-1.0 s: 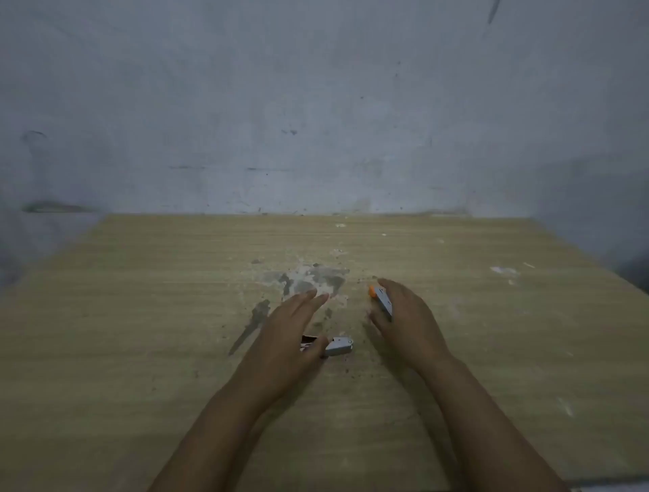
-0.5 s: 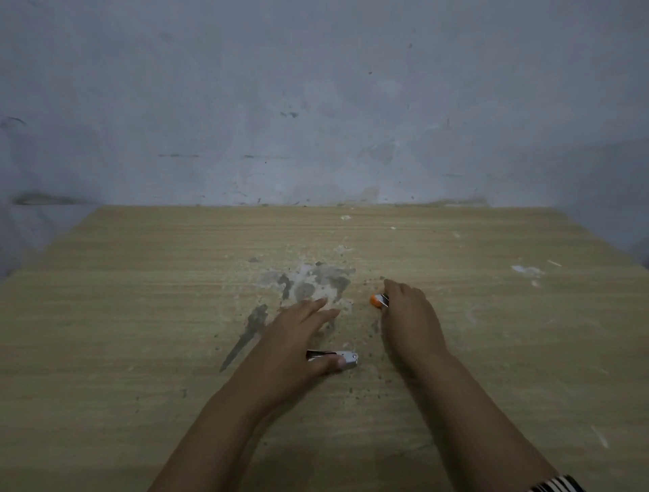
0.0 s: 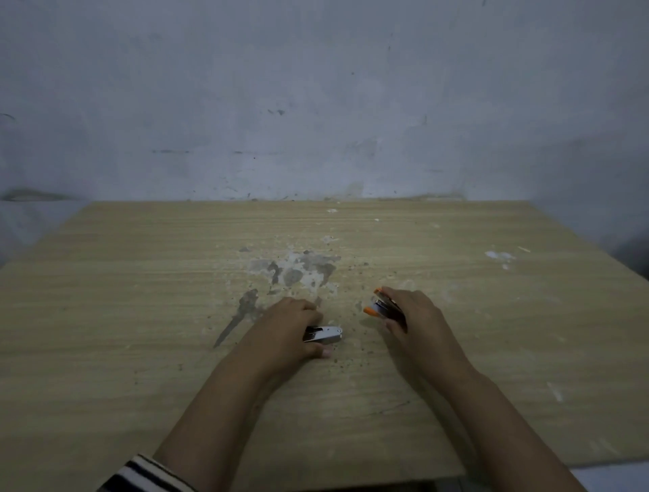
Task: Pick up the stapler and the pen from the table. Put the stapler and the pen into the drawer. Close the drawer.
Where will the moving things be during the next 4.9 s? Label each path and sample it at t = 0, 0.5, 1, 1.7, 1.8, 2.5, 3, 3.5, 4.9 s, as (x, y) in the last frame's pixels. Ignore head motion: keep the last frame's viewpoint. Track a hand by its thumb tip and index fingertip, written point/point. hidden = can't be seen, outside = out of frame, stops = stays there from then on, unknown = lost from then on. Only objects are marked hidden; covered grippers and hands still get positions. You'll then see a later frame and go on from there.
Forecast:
black and silver stapler: (318, 334) (364, 338) outside outside outside outside outside outside hidden
orange and silver stapler: (386, 308) (414, 335) outside outside outside outside outside outside hidden
white desk drawer: (613, 480) (613, 480) (613, 480) (613, 480) (613, 480) (613, 480) (613, 480) (611, 477) (531, 402)
left hand: (334, 352)/(321, 328) (374, 348)/(371, 323) outside/(615, 469) outside outside outside outside (617, 446)/(616, 419) (559, 386)/(573, 382)
right hand: (383, 317)/(379, 284) (421, 347)/(399, 312) outside outside outside outside outside outside (602, 425)/(584, 404)

